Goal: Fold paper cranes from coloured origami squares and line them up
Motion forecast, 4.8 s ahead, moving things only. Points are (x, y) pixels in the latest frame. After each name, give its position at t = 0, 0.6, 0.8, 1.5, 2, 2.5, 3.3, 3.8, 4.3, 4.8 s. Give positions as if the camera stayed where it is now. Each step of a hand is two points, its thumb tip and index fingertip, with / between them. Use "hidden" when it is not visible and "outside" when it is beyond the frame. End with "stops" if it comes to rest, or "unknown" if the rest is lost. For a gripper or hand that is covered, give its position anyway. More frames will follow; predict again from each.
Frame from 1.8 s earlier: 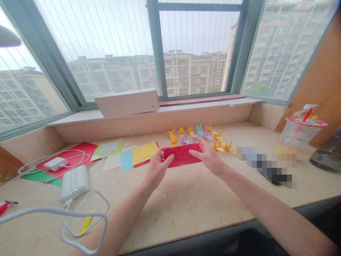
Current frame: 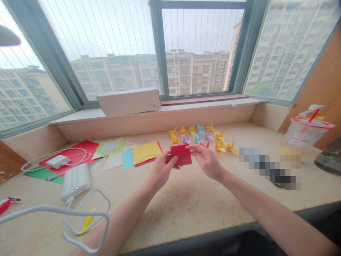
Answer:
red origami paper square: (181, 155) (186, 165) (189, 169) (185, 158) (185, 147) (184, 158) (175, 147) (174, 150) (177, 153) (172, 147)
left hand: (181, 157)/(180, 152) (187, 165)/(186, 174) (189, 167)/(188, 178) (183, 158)/(183, 169) (178, 154)/(185, 158) (184, 161)/(184, 163) (180, 156)/(182, 155) (185, 159)/(187, 158) (185, 160)/(189, 163) (177, 154)/(181, 158)
right hand: (192, 155)/(184, 148) (186, 158)/(184, 158) (186, 157)/(186, 160) (186, 156)/(186, 159) (192, 148)/(185, 153) (188, 159)/(186, 143) (192, 152)/(189, 154) (191, 152)/(190, 151) (189, 152)/(189, 156) (189, 153)/(189, 158)

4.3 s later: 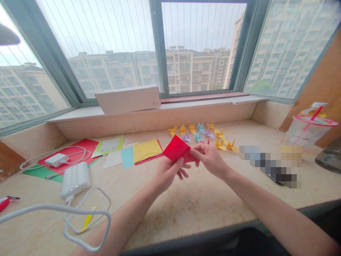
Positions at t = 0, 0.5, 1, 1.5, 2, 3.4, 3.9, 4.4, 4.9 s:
red origami paper square: (178, 151) (172, 146) (171, 145) (174, 146) (179, 156) (183, 148) (184, 149) (185, 150) (182, 154)
left hand: (186, 158)/(189, 161) (178, 152)/(182, 157) (177, 151)/(181, 157) (178, 152)/(180, 161) (177, 158)/(179, 144) (182, 159)/(180, 159) (183, 161)/(184, 161) (185, 159)/(185, 161) (179, 152)/(178, 151)
right hand: (190, 150)/(190, 155) (190, 151)/(189, 156) (193, 150)/(188, 142) (188, 153)/(189, 144) (188, 165)/(182, 161) (190, 153)/(189, 151) (191, 150)/(187, 145) (191, 151)/(188, 153) (186, 158)/(180, 154)

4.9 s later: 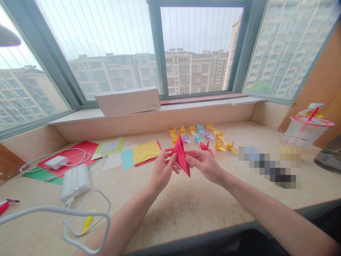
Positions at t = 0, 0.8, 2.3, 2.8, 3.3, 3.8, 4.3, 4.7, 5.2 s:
red origami paper square: (181, 156) (182, 157) (181, 162) (183, 162) (185, 167) (186, 166) (188, 165) (185, 163) (180, 158)
left hand: (179, 153)/(177, 153) (188, 164)/(185, 160) (181, 166)/(181, 148) (182, 161)/(180, 147) (181, 155)/(186, 160) (181, 155)/(184, 159) (182, 157)/(183, 159) (181, 156)/(178, 159) (182, 156)/(180, 160)
right hand: (186, 159)/(180, 156) (185, 162)/(181, 152) (185, 162)/(184, 159) (192, 156)/(185, 155) (194, 162)/(184, 165) (191, 158)/(189, 163) (191, 157)/(191, 159) (187, 154)/(183, 150) (188, 153)/(189, 155)

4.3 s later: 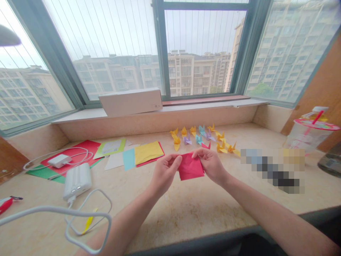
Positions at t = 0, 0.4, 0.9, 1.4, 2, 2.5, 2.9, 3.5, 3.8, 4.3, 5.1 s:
red origami paper square: (190, 166) (186, 164) (182, 159) (180, 149) (182, 151) (187, 156) (191, 153) (190, 155) stops
left hand: (184, 158)/(185, 160) (183, 157)/(180, 160) (184, 157)/(182, 161) (182, 155)/(179, 163) (180, 156)/(177, 164) (185, 160)/(186, 167) (188, 162)/(187, 172) (190, 165)/(188, 166) (187, 163)/(187, 168) (188, 160)/(191, 168) (191, 166)/(191, 170)
right hand: (193, 158)/(193, 160) (189, 155)/(185, 151) (190, 154)/(191, 156) (191, 155)/(192, 148) (191, 161)/(187, 159) (192, 156)/(188, 159) (196, 151)/(193, 154) (195, 152)/(194, 145) (194, 153)/(193, 143) (194, 152)/(195, 142) (195, 153)/(196, 149)

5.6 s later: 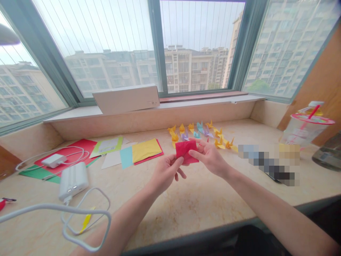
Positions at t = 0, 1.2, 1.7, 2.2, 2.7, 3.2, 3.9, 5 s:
red origami paper square: (186, 152) (190, 159) (190, 158) (189, 155) (190, 154) (185, 155) (186, 155) (182, 160)
left hand: (186, 158)/(188, 161) (186, 157)/(185, 155) (183, 157)/(184, 158) (180, 154)/(178, 148) (185, 158)/(187, 162) (184, 156)/(184, 169) (183, 158)/(184, 173) (185, 156)/(188, 156)
right hand: (190, 151)/(188, 141) (192, 154)/(191, 156) (192, 153)/(187, 154) (190, 152)/(189, 143) (192, 149)/(191, 141) (189, 155)/(188, 141) (188, 152)/(189, 143) (186, 157)/(185, 152)

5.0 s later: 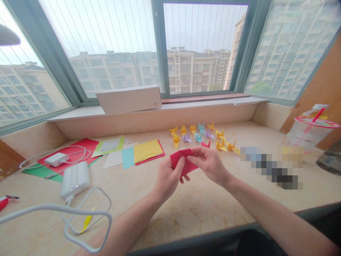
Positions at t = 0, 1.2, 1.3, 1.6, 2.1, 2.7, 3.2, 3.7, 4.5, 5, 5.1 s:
left hand: (187, 157)/(190, 158) (180, 154)/(186, 165) (180, 154)/(186, 166) (181, 155)/(184, 162) (189, 162)/(190, 165) (189, 161)/(188, 163) (189, 161)/(188, 170) (187, 159)/(187, 167) (185, 156)/(187, 165) (187, 157)/(185, 158) (184, 155)/(186, 157)
right hand: (188, 158)/(186, 153) (191, 164)/(182, 159) (191, 164)/(182, 160) (192, 163)/(182, 162) (190, 156)/(187, 147) (189, 153)/(186, 154) (188, 153)/(188, 158) (187, 155)/(189, 160) (186, 160)/(184, 153) (193, 151)/(190, 145) (192, 152)/(191, 148)

